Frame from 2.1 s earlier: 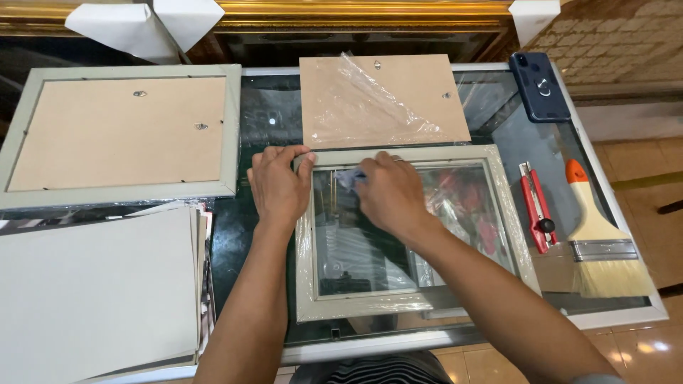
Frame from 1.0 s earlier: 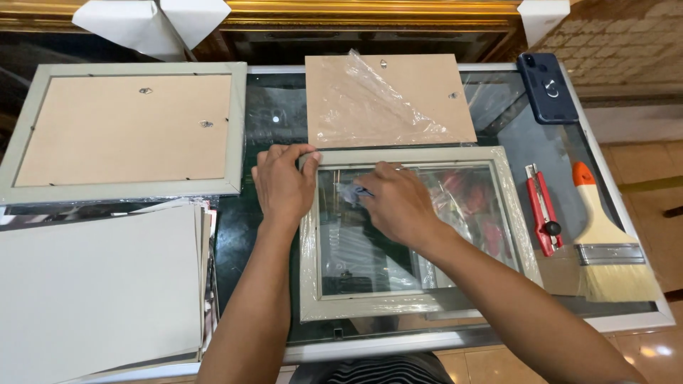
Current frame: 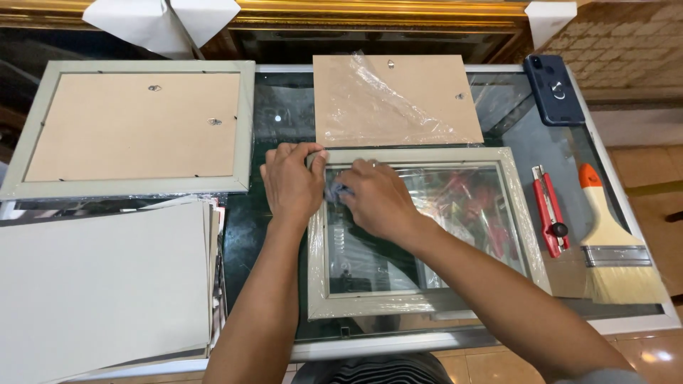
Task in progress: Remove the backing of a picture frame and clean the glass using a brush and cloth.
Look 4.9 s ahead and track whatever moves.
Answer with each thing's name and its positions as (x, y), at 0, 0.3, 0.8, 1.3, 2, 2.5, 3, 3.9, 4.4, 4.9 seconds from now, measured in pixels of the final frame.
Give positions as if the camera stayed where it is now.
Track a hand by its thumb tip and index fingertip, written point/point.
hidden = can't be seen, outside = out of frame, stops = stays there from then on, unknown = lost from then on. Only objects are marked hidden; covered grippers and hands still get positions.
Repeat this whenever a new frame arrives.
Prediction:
small blue-grey cloth: (337, 191) (450, 217) (384, 214) (343, 219) (435, 208) (374, 175) (487, 195) (398, 249) (448, 262) (336, 202)
right hand: (349, 200)/(343, 187) (459, 226)/(449, 209) (398, 219)/(389, 203) (361, 223)/(351, 210) (439, 219)/(435, 200) (385, 186)/(388, 173) (490, 202)/(487, 192) (403, 261)/(393, 247) (463, 270)/(443, 258) (343, 207)/(338, 195)

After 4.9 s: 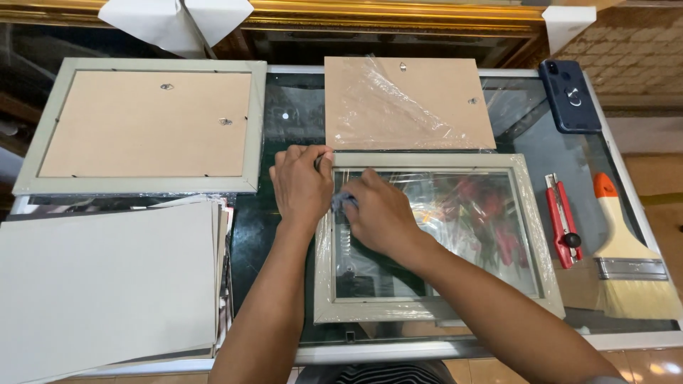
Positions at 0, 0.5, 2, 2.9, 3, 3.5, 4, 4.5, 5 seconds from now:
small blue-grey cloth: (343, 202) (462, 181) (411, 198) (515, 271) (489, 270) (392, 252) (417, 229) (479, 208) (355, 202)
right hand: (350, 207)/(344, 195) (467, 192)/(460, 175) (415, 208)/(413, 193) (527, 278)/(511, 264) (501, 277)/(484, 264) (402, 260)/(391, 244) (421, 239)/(415, 221) (483, 221)/(484, 204) (370, 217)/(370, 202)

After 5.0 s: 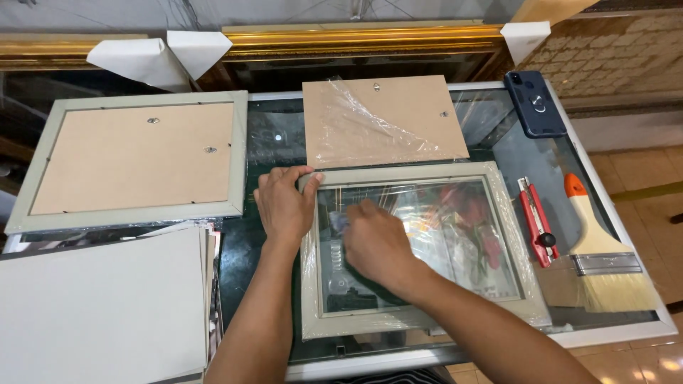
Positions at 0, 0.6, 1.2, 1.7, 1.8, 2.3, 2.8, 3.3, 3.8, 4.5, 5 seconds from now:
small blue-grey cloth: (338, 221) (472, 199) (371, 195) (482, 227) (483, 240) (329, 227) (484, 270) (324, 199) (460, 290) (382, 223) (344, 210)
right hand: (353, 235)/(353, 220) (471, 210)/(482, 205) (379, 204)/(385, 197) (487, 233)/(483, 227) (485, 247)/(483, 240) (342, 231)/(345, 221) (490, 280)/(485, 265) (334, 208)/(336, 204) (475, 299)/(457, 283) (387, 229)/(388, 222) (353, 218)/(352, 208)

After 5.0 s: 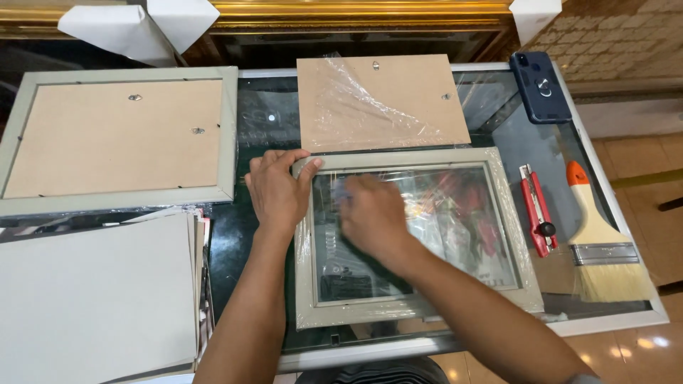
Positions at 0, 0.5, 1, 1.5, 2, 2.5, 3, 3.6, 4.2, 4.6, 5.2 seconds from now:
small blue-grey cloth: (340, 192) (464, 172) (435, 268) (453, 189) (320, 195) (473, 194) (411, 179) (317, 196) (378, 185) (375, 181) (376, 171)
left hand: (317, 162)/(307, 158) (313, 162)/(305, 157) (315, 161)/(303, 159) (315, 162)/(305, 158) (312, 161)/(305, 158) (311, 160)/(304, 158) (311, 160)/(304, 157) (311, 159)/(307, 157) (387, 193)/(373, 183) (370, 187)/(371, 183) (379, 183)/(369, 177)
right hand: (350, 201)/(348, 190) (466, 180)/(472, 173) (435, 275)/(434, 265) (453, 202)/(460, 197) (327, 200)/(325, 191) (468, 206)/(475, 198) (409, 196)/(414, 192) (326, 204)/(324, 197) (390, 203)/(389, 192) (424, 182)/(417, 176) (496, 168)/(493, 153)

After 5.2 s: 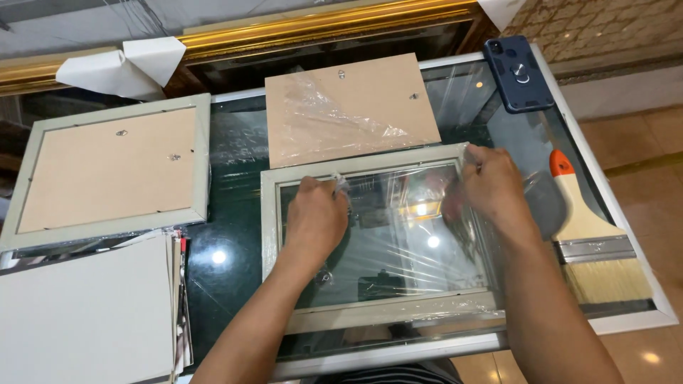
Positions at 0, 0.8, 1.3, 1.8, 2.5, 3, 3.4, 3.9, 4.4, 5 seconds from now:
small blue-grey cloth: (339, 185) (456, 171) (481, 262) (337, 299) (374, 252) (441, 223) (311, 250) (445, 207) (304, 216) (371, 192)
left hand: (341, 196)/(335, 190) (445, 180)/(445, 177) (463, 262)/(471, 263) (318, 302)/(340, 300) (366, 251)/(364, 242) (275, 189)/(270, 169) (274, 191)/(271, 174) stops
right hand: (470, 169)/(469, 153) (468, 165)/(466, 154) (462, 165)/(467, 149) (463, 165)/(470, 151) (382, 263)/(366, 228) (442, 252)/(441, 217) (333, 279)/(312, 251) (445, 234)/(457, 201) (310, 241)/(307, 225) (378, 212)/(372, 195)

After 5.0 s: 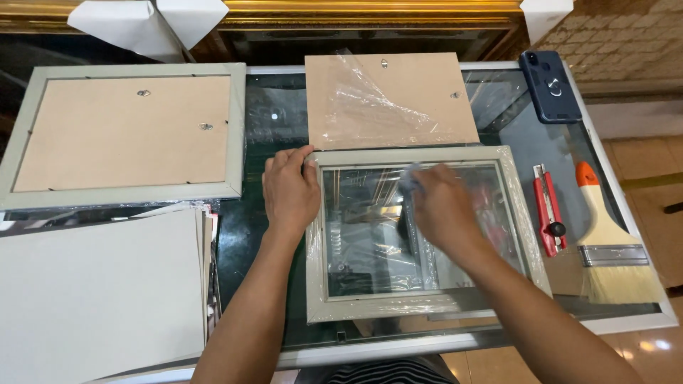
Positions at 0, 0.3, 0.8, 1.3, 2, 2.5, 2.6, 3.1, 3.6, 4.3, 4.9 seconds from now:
small blue-grey cloth: (411, 179) (327, 181) (378, 200) (418, 177) (421, 243) (480, 226) (488, 222) (404, 212) (338, 204) (354, 188) (348, 239)
right hand: (417, 199)/(411, 182) (341, 194)/(328, 188) (386, 218)/(372, 200) (427, 199)/(420, 180) (417, 263)/(417, 235) (475, 246)/(464, 232) (486, 243)/(482, 225) (413, 226)/(406, 213) (351, 225)/(347, 213) (361, 201)/(355, 191) (357, 253)/(342, 243)

